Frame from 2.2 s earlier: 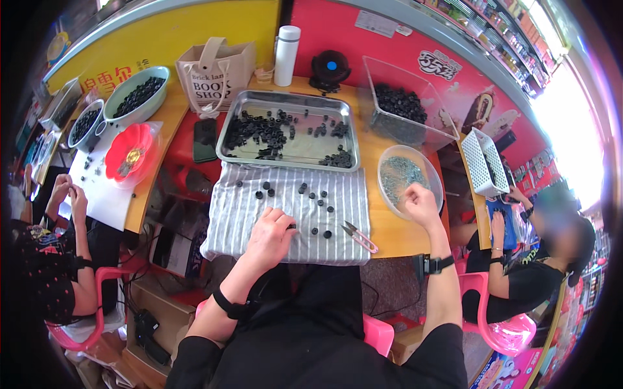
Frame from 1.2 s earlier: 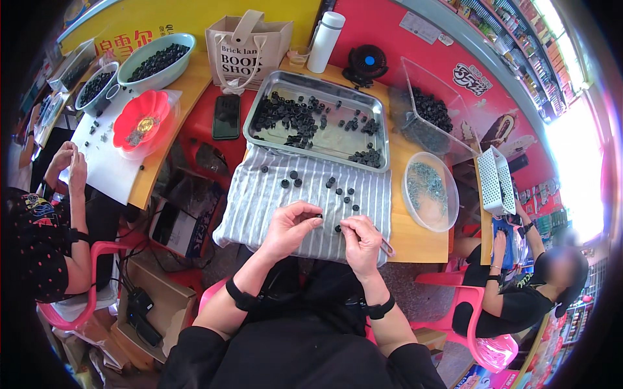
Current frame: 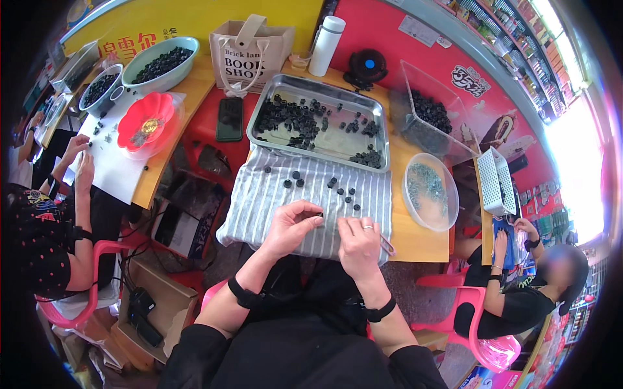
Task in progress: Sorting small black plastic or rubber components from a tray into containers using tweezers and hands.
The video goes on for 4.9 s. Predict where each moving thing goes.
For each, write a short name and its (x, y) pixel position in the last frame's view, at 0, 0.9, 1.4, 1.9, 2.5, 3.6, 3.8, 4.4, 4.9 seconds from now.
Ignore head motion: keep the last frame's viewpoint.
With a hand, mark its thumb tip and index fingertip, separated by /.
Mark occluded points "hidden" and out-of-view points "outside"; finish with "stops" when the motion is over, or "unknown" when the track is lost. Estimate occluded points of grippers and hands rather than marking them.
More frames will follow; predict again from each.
black round plastic cap: (320, 215) (322, 224) (331, 235) (330, 236) (333, 238) (335, 241) stops
left hand: (320, 221)/(323, 214) (313, 226)/(321, 216) (321, 235)/(328, 225) (321, 234)/(328, 228) (324, 236)/(329, 228) (325, 240)/(332, 234) stops
right hand: (347, 235)/(341, 222) (343, 238)/(348, 232) (337, 242)/(344, 238) (333, 243)/(341, 238) (332, 243)/(343, 242) (331, 244)/(341, 245) stops

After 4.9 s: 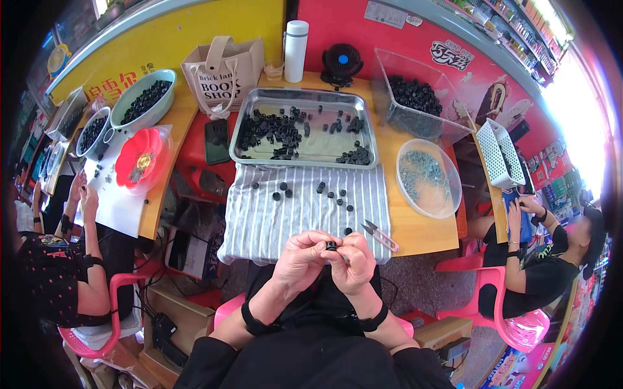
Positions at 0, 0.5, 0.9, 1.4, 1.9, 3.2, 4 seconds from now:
black round plastic cap: (288, 194) (288, 194) (288, 194) (288, 194) hidden (319, 227) (306, 223)
left hand: (321, 246)/(327, 241) (320, 241)/(328, 233) (310, 226)/(318, 217) (313, 226)/(317, 223) (313, 226)/(318, 224) (307, 225)/(315, 217) (300, 226)/(303, 216)
right hand: (321, 251)/(338, 251) (324, 245)/(339, 242) (396, 166)/(397, 158) (329, 197)/(326, 186) (292, 198)/(285, 189) (319, 233)/(318, 221) (421, 196)/(420, 193)

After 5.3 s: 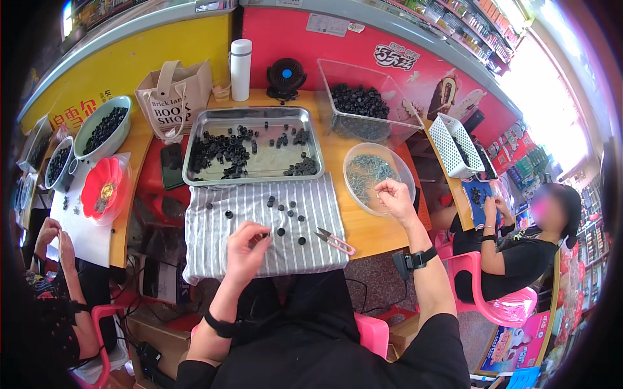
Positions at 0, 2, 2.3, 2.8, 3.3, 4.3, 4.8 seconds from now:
black round plastic cap: (265, 234) hidden hidden (258, 228) (259, 228) (261, 228) (284, 244)
small black plastic insert: (291, 213) hidden hidden (298, 230) (293, 233) (303, 239) (295, 244)
left hand: (268, 238)/(268, 228) (289, 218)/(291, 209) (288, 218)/(291, 211) (296, 235)/(298, 226) (296, 239)/(296, 231) (257, 234)/(264, 225) (275, 246)/(285, 235)
right hand: (380, 193)/(376, 190) (321, 232)/(321, 230) (319, 226)/(319, 225) (306, 229)/(306, 227) (304, 237)/(302, 229) (311, 242)/(312, 235) (297, 250)/(297, 243)

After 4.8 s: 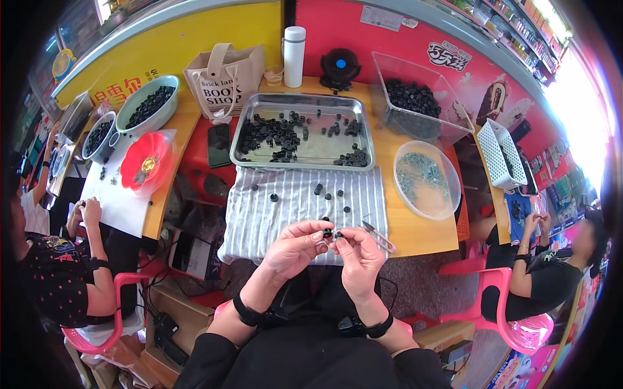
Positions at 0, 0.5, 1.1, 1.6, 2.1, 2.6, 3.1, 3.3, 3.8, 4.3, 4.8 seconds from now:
black round plastic cap: (327, 233) (328, 238) (328, 241) (328, 244) (329, 246) (328, 245) (329, 249) (330, 248) (328, 246) (328, 249) (328, 243)
left hand: (318, 234)/(329, 224) (318, 239)/(328, 229) (320, 245)/(325, 232) (320, 250)/(323, 236) (322, 253)/(326, 241) (322, 254)/(326, 241) (321, 253)/(326, 241) (322, 254)/(326, 243) (320, 251)/(326, 242) (317, 254)/(324, 244) (315, 241)/(324, 219)
right hand: (339, 241)/(341, 234) (338, 244)/(340, 239) (333, 246)/(339, 241) (330, 249)/(338, 246) (329, 251)/(339, 251) (328, 251)/(339, 252) (326, 253)/(339, 253) (326, 253)/(341, 251) (322, 252)/(337, 251) (320, 255)/(335, 256) (320, 248)/(327, 234)

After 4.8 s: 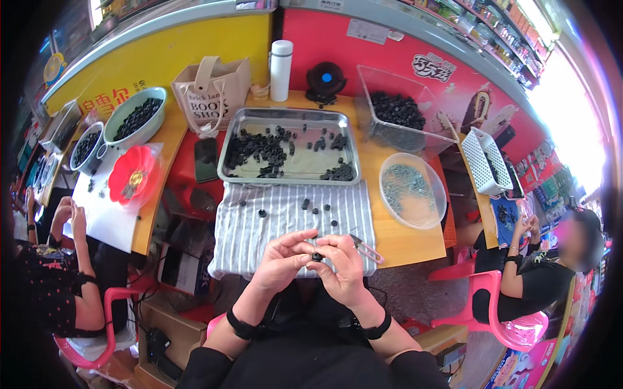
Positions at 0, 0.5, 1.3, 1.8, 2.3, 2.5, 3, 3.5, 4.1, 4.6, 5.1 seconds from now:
black round plastic cap: (262, 213) (262, 213) (262, 213) (263, 213) (299, 236) (292, 229) (286, 232) stops
left hand: (304, 255)/(313, 233) (287, 235)/(290, 228) (291, 233)/(295, 227) (266, 219)/(261, 208) (301, 241)/(298, 231) (294, 237)/(294, 224) (287, 238)/(286, 227) (284, 235)/(286, 221) stops
right hand: (310, 262)/(317, 248) (412, 126)/(413, 117) (309, 209)/(310, 206) (312, 233)/(311, 228) (348, 229)/(349, 226) (374, 234)/(374, 230) (359, 228)/(358, 225) (347, 220)/(349, 215) (344, 220)/(345, 218) (340, 225)/(339, 221) (349, 231)/(343, 224)

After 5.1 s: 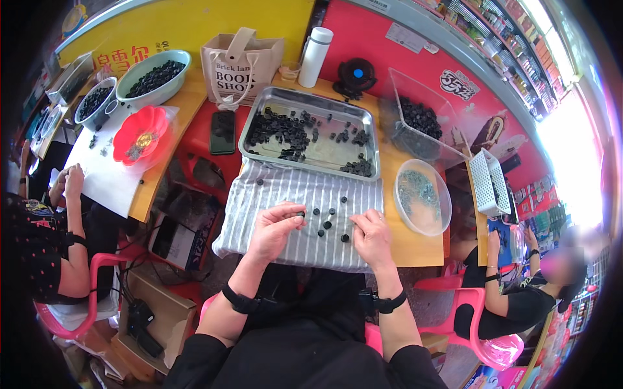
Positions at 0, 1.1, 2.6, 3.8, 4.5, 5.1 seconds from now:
black round plastic cap: (301, 214) (321, 237) (321, 241) (320, 243) (321, 236) hidden
left hand: (299, 221)/(304, 208) (310, 242)/(315, 227) (311, 243)/(316, 232) (311, 244)/(317, 237) (310, 234)/(319, 218) (306, 220)/(310, 213)
right hand: (359, 227)/(354, 219) (326, 244)/(332, 241) (321, 249)/(329, 246) (317, 248)/(328, 246) (320, 240)/(328, 230) (370, 168)/(370, 162)

